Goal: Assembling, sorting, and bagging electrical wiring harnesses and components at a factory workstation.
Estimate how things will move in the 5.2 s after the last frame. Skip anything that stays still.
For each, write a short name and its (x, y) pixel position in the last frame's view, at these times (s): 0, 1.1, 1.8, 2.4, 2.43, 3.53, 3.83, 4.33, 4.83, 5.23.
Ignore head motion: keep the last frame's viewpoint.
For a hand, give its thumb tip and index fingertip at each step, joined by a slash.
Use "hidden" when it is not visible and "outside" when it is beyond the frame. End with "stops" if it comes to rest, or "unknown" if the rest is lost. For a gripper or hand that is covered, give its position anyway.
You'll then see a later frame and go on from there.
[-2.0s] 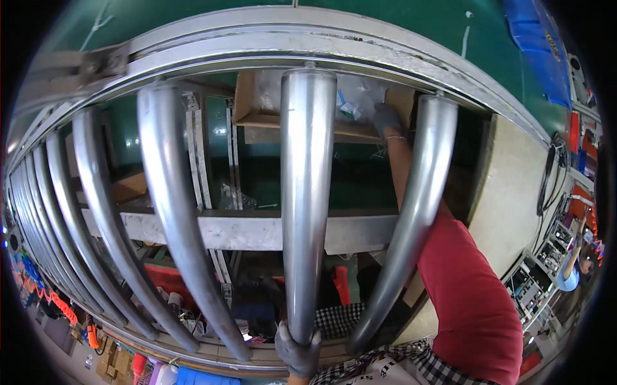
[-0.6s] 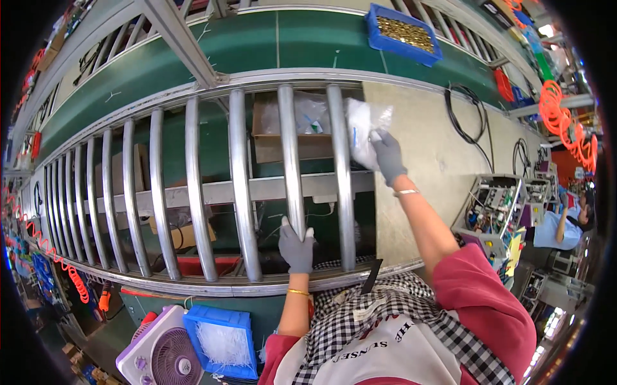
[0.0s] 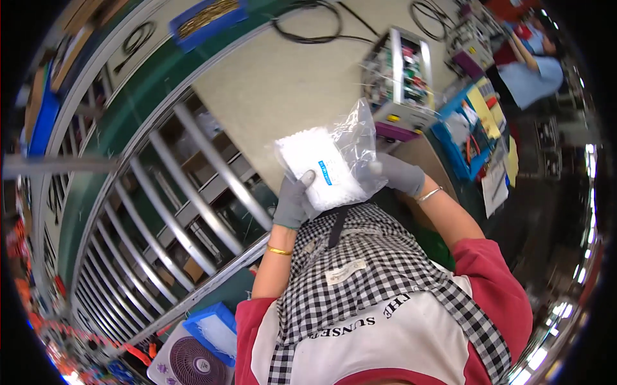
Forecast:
clear plastic zip tie bag: (326, 164) (443, 170) (448, 143) (434, 134) (433, 133) (446, 136) (438, 135) (442, 127) (470, 126) (472, 149)
small dark cutting tool: hidden (474, 161) (463, 157) hidden hidden (465, 127) (469, 131) (474, 137) (471, 148) (468, 161)
left hand: (314, 174)/(310, 154) (451, 178)/(440, 186) (448, 143)/(440, 136) (430, 125)/(425, 121) (429, 124)/(424, 119) (439, 105)/(433, 108) (433, 99)/(430, 101) (433, 110)/(430, 110) (476, 136)/(474, 131) (472, 148)/(465, 142)
right hand: (360, 160)/(345, 161) (440, 202)/(435, 195) (450, 174)/(447, 169) (435, 158)/(437, 159) (434, 159)/(437, 160) (459, 133)/(456, 135) (432, 144)/(429, 151) (470, 144)/(468, 147) (468, 139)/(468, 126) (476, 145)/(471, 148)

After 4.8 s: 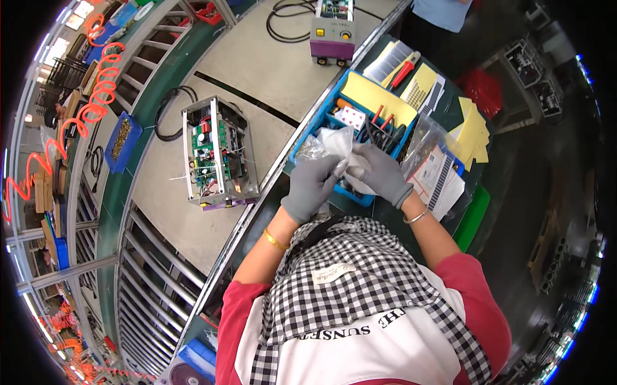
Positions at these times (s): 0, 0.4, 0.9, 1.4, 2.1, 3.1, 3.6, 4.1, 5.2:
clear plastic zip tie bag: (340, 154) (312, 209) (255, 340) outside (229, 383) (211, 375) (200, 378) (164, 339) (195, 251)
small dark cutting tool: (350, 182) (312, 222) (249, 283) hidden hidden hidden hidden hidden hidden
left hand: (342, 169)/(340, 162) (299, 209)/(298, 201) (257, 337)/(253, 323) outside (246, 375)/(236, 363) outside outside/(191, 384) (217, 366)/(212, 372) (207, 331)/(199, 332)
right hand: (346, 170)/(354, 147) (330, 189)/(341, 187) (265, 290)/(272, 261) (225, 356)/(217, 347) (191, 379)/(200, 375) (204, 331)/(212, 328) (181, 351)/(171, 347) (163, 330)/(167, 329) (217, 246)/(217, 249)

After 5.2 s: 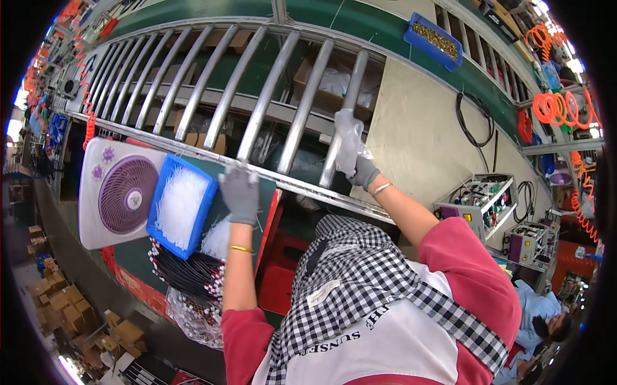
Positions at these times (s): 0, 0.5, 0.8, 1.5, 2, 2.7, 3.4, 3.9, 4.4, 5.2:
clear plastic zip tie bag: (349, 140) (378, 100) (358, 90) (351, 88) (351, 88) hidden hidden hidden hidden hidden
red plastic stool: (280, 277) (280, 277) (280, 277) (280, 277) (280, 277) (280, 277) (306, 279) (334, 271) (327, 260) (327, 260)
left hand: (257, 176)/(246, 163) (307, 181)/(293, 163) (311, 182)/(292, 168) (312, 181)/(295, 165) (320, 198)/(305, 186) (327, 312)/(324, 310) (301, 300)/(293, 302) (335, 296)/(328, 294) (260, 281)/(254, 281) (239, 269)/(235, 269)
right hand: (350, 157)/(350, 159) (367, 97)/(374, 93) (365, 98)/(367, 99) (374, 98)/(370, 101) (349, 92)/(345, 92) (320, 261)/(323, 257) (289, 267)/(279, 259) (349, 263)/(345, 252) (319, 247)/(315, 242) (326, 243)/(324, 240)

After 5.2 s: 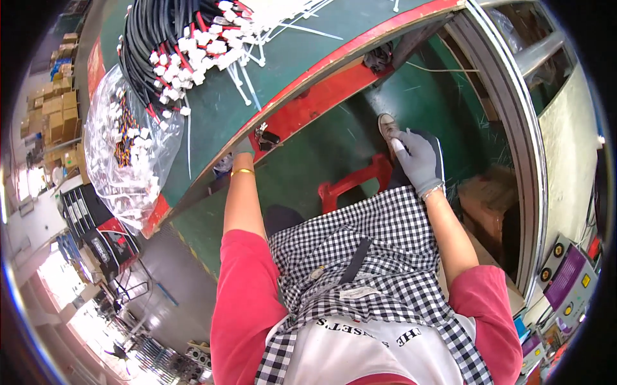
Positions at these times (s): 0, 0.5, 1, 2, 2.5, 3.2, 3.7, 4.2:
black thermos flask: hidden (298, 90) (298, 90) (306, 108) (349, 171) (348, 194) (322, 175) (264, 150)
black thermos lid with red loop: hidden hidden (292, 84) (298, 102) (351, 165) (351, 181) (394, 137) (398, 132)
clear bottle: hidden (259, 124) (262, 117) (273, 119) stops
left hand: (239, 120)/(235, 119) (275, 115)/(257, 111) (277, 113)/(249, 112) (330, 111)/(302, 99) (367, 175)/(346, 151) (369, 199)/(361, 164) (337, 184)/(315, 157) (281, 155)/(256, 136)
right hand: (396, 142)/(395, 135) (394, 143)/(392, 137) (395, 143)/(393, 137) (397, 143)/(396, 134) (350, 182)/(354, 147) (367, 211)/(346, 205) (414, 132)/(391, 124) (415, 130)/(394, 124)

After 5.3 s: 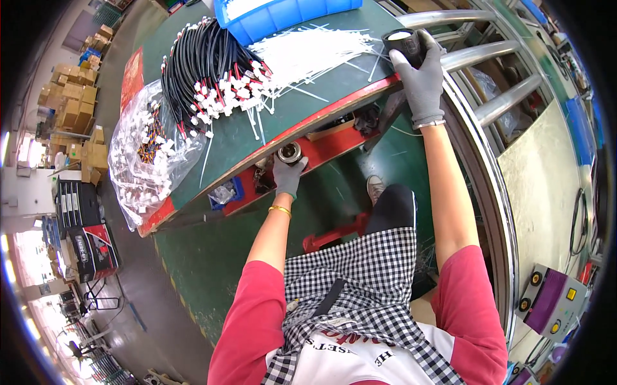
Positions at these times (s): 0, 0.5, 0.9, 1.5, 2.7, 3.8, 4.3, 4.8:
clear bottle: (263, 164) (261, 167) (259, 169) (257, 173) (315, 223) (251, 178) stops
round gold bottle cap: hidden hidden hidden hidden (335, 212) (363, 189) (306, 92) (301, 89)
left hand: (306, 159)/(284, 147) (302, 158)/(275, 151) (294, 174)/(273, 168) (273, 167)/(259, 163) (329, 233)/(317, 207) (265, 173)/(246, 167) (274, 196)/(249, 188) (301, 161)/(269, 149)
right hand: (393, 52)/(420, 33) (394, 60)/(430, 37) (416, 132)/(442, 108) (369, 204)/(375, 183) (324, 200)/(330, 197) (365, 186)/(355, 185) (311, 71)/(307, 90) (376, 176)/(365, 169)

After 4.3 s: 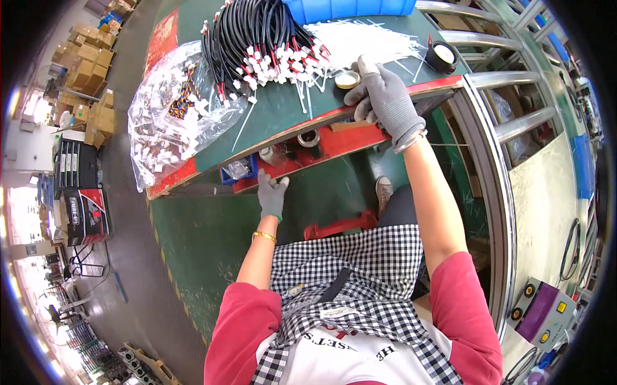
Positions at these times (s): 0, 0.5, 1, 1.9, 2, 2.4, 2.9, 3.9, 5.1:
black thermos flask: (310, 141) (309, 140) (305, 159) (256, 175) (256, 177) (254, 180) (251, 184) (248, 187) (244, 187)
left hand: (288, 180)/(263, 169) (321, 149)/(290, 133) (321, 168)/(299, 152) (266, 177)/(251, 163) (265, 178)/(250, 163) (263, 180)/(250, 166) (262, 183)/(247, 167) (259, 185)/(243, 170) (252, 183)/(242, 171)
right hand: (365, 61)/(353, 78) (401, 170)/(390, 163) (401, 201)/(393, 194) (404, 198)/(395, 194) stops

